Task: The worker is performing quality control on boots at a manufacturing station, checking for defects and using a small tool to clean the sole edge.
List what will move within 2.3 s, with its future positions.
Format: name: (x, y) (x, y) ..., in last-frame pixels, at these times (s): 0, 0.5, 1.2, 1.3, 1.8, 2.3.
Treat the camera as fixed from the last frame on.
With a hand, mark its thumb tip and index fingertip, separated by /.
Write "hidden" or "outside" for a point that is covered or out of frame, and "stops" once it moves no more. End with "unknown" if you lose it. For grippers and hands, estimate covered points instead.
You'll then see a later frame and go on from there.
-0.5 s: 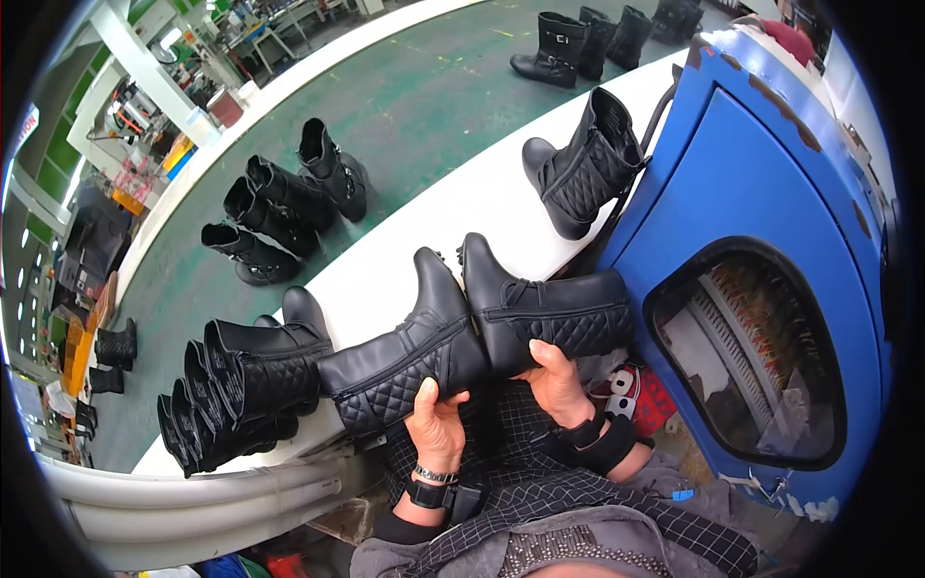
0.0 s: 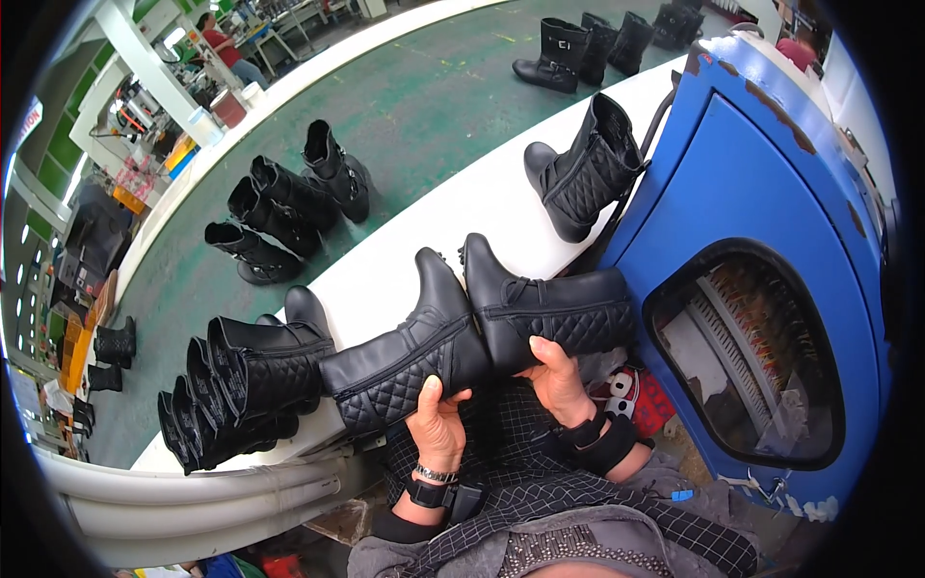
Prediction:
black quilted leather boot: (410, 358) (402, 345) (411, 290) (423, 324) (437, 346) (421, 284)
black quilted leather boot: (538, 312) (541, 281) (458, 268) (471, 302) (484, 320) (486, 255)
left hand: (432, 378)/(431, 363) (429, 362)/(415, 345) (427, 292)/(415, 272) (415, 301)/(393, 275) (419, 360)/(383, 300) (390, 318)/(409, 303)
right hand: (538, 340)/(515, 334) (519, 316)/(521, 291) (483, 256)/(485, 232) (487, 271)/(493, 232) (508, 326)/(492, 249) (484, 263)/(463, 272)

